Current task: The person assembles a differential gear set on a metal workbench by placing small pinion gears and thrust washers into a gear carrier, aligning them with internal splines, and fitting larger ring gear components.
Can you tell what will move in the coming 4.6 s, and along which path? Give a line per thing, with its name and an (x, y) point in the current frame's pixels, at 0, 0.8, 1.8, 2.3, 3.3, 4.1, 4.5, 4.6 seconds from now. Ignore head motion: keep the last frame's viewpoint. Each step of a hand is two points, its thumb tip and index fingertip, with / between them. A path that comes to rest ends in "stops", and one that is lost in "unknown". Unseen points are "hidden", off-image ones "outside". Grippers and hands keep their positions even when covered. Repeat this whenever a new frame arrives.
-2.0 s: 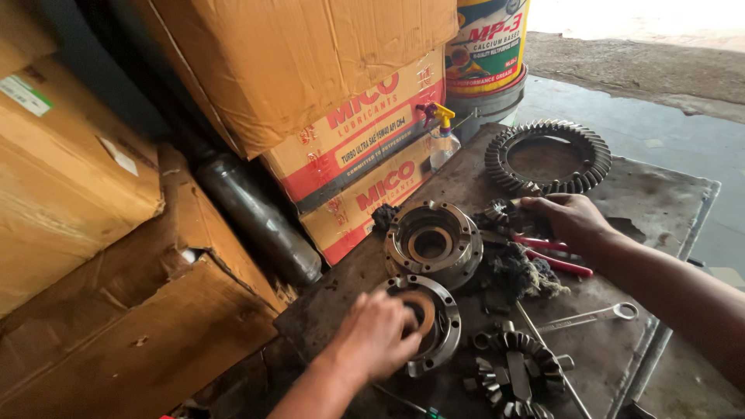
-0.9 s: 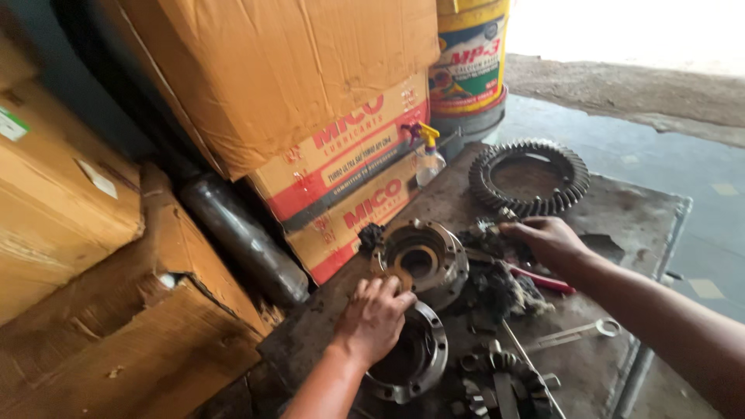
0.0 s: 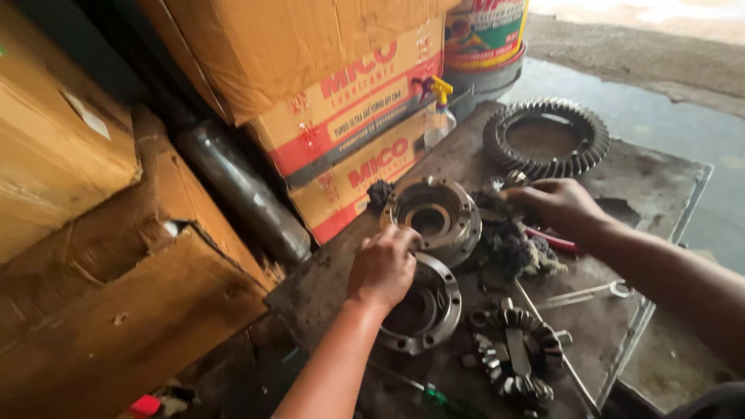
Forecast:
copper thrust washer: hidden hidden hidden hidden (416, 293) (404, 310) (402, 305) (396, 313)
silver thrust washer: (410, 312) (410, 312) (404, 301) (441, 216) (485, 207) (524, 242) stops
bevel side gear: (494, 204) (486, 243) (479, 274) stops
steel gear carrier half: (413, 303) (416, 282) (407, 291) (411, 298) stops
left hand: (414, 256)/(418, 238) (389, 270)/(362, 271) (386, 267)/(361, 277) (368, 257)/(359, 258) (439, 315)/(422, 313) (386, 289)/(356, 252) (383, 288)/(364, 265) (380, 287)/(362, 268)
right hand: (511, 195)/(508, 201) (475, 270)/(492, 248) (407, 324)/(421, 314) (442, 248)/(444, 233) (465, 219)/(478, 212) (406, 370)/(403, 338) (408, 369)/(392, 330) (424, 295)/(409, 269)

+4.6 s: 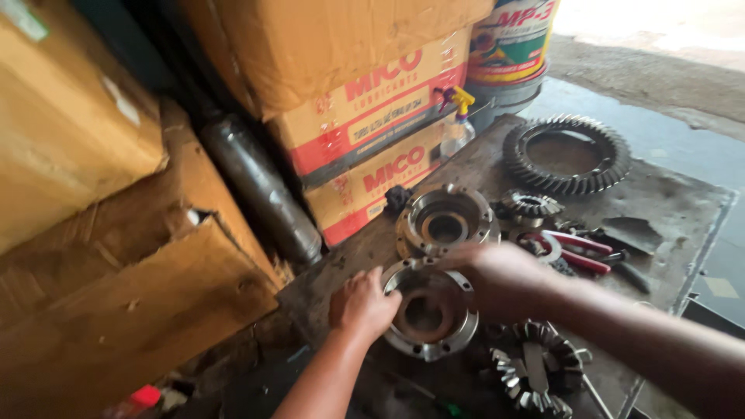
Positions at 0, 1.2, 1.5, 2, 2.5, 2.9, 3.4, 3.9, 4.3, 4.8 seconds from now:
bevel side gear: (499, 286) (499, 286) (499, 286) (428, 290) (410, 308) (413, 312) (413, 310) (419, 305) stops
steel gear carrier half: (427, 307) (420, 291) (421, 301) (419, 316) (414, 313) (418, 314) stops
left hand: (394, 295)/(376, 274) (386, 272)/(371, 271) (391, 275)/(374, 273) (380, 264)/(369, 271) (376, 272)/(364, 276) (391, 286)/(373, 282) (392, 293)/(370, 286) (416, 301)/(397, 286) (413, 295)/(395, 274) (413, 305)/(391, 277)
right hand: (444, 303)/(427, 276) (525, 317)/(498, 279) (519, 313)/(491, 278) (428, 305)/(426, 279) (415, 339)/(416, 308) (418, 346)/(419, 320) (410, 336)/(415, 322) (427, 345)/(424, 320) (423, 339)/(414, 297) (424, 335)/(417, 318)

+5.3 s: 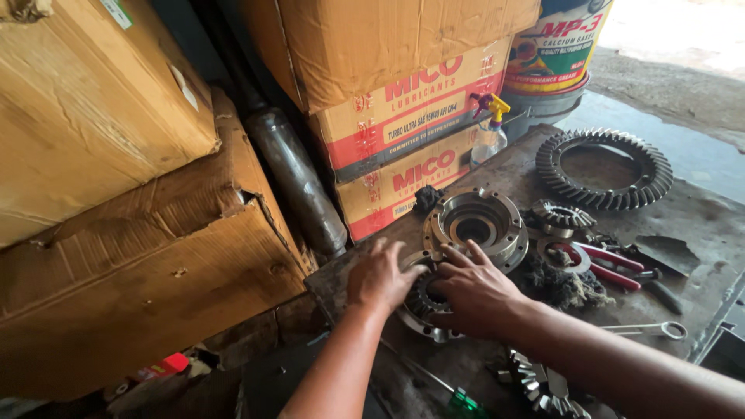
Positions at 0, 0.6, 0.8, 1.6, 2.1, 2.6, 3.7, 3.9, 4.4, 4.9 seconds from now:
bevel side gear: (435, 293) (430, 291) (427, 289) (442, 301) (445, 308) (430, 294) (432, 293) (441, 301) (424, 295) (439, 300)
left hand: (424, 269)/(398, 245) (414, 269)/(396, 263) (409, 259)/(397, 265) (430, 293)/(405, 271) (434, 295)/(407, 271) (403, 244)/(387, 250) (419, 268)/(400, 249) (415, 270)/(396, 254) (408, 273)/(399, 275) (412, 268)/(399, 272)
right hand: (432, 322)/(432, 291) (424, 319)/(438, 308) (419, 312)/(433, 306) (444, 298)/(451, 270) (444, 296)/(446, 265) (431, 316)/(450, 312) (436, 315)/(438, 311) (445, 262)/(443, 255) (420, 300)/(439, 301) (429, 301)/(440, 288)

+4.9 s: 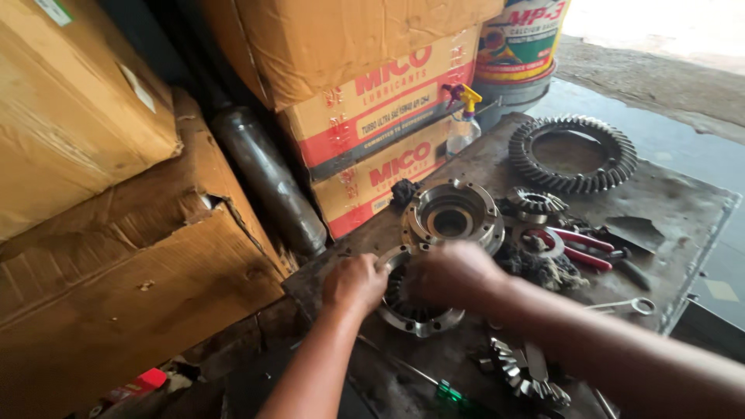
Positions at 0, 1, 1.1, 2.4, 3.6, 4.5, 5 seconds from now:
cross shaft with pinion gears: (533, 367) (534, 353) (535, 352) (494, 289) (413, 281) stops
left hand: (388, 263)/(376, 267) (499, 387)/(485, 325) (504, 383)/(486, 322) (460, 327)/(450, 270) (385, 311)/(385, 254) (426, 317)/(394, 251) (390, 276)/(379, 264)
right hand: (405, 295)/(416, 281) (556, 376)/(551, 319) (558, 375)/(553, 321) (523, 307)/(502, 256) (446, 301)/(434, 253) (426, 268)/(422, 231) (430, 271)/(426, 248)

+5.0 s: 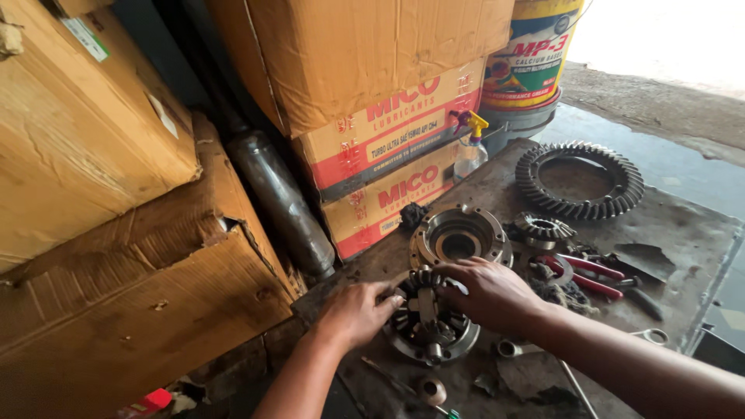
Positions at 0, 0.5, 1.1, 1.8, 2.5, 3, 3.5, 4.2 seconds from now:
small domed pinion washer: (432, 391) (432, 391) (432, 391) (433, 388) (452, 363) (468, 343) (473, 344) hidden
left hand: (401, 297)/(390, 285) (406, 300)/(398, 288) (405, 294)/(393, 273) (428, 344)/(410, 267) (428, 339)/(412, 289) (434, 338)/(419, 299) (437, 338)/(415, 322) (431, 326)/(414, 311)
right hand: (441, 293)/(437, 270) (448, 305)/(446, 280) (456, 289)/(459, 283) (443, 410)/(448, 383) (455, 397)/(431, 387) (481, 354)/(447, 326) (481, 355)/(461, 348) (446, 345)/(441, 330)

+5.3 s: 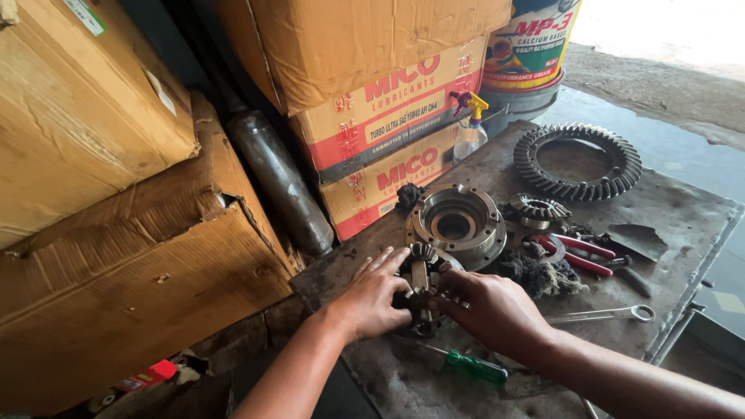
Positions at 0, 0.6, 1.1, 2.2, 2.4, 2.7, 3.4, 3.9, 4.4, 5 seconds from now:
left hand: (406, 316)/(403, 301) (398, 313)/(405, 292) (406, 315)/(407, 288) (415, 262)/(395, 247) (414, 253)/(395, 253) (407, 234)/(391, 238) (403, 272)/(384, 254) (414, 279)/(394, 253) (394, 264)/(380, 253) (406, 287)/(388, 261)
right hand: (435, 306)/(441, 294) (439, 310)/(435, 285) (439, 309)/(432, 292) (440, 287)/(450, 251) (425, 276)/(453, 244) (419, 264)/(444, 234) (438, 259)/(443, 252) (437, 266)/(435, 250) (439, 269)/(442, 255) (442, 275)/(449, 269)

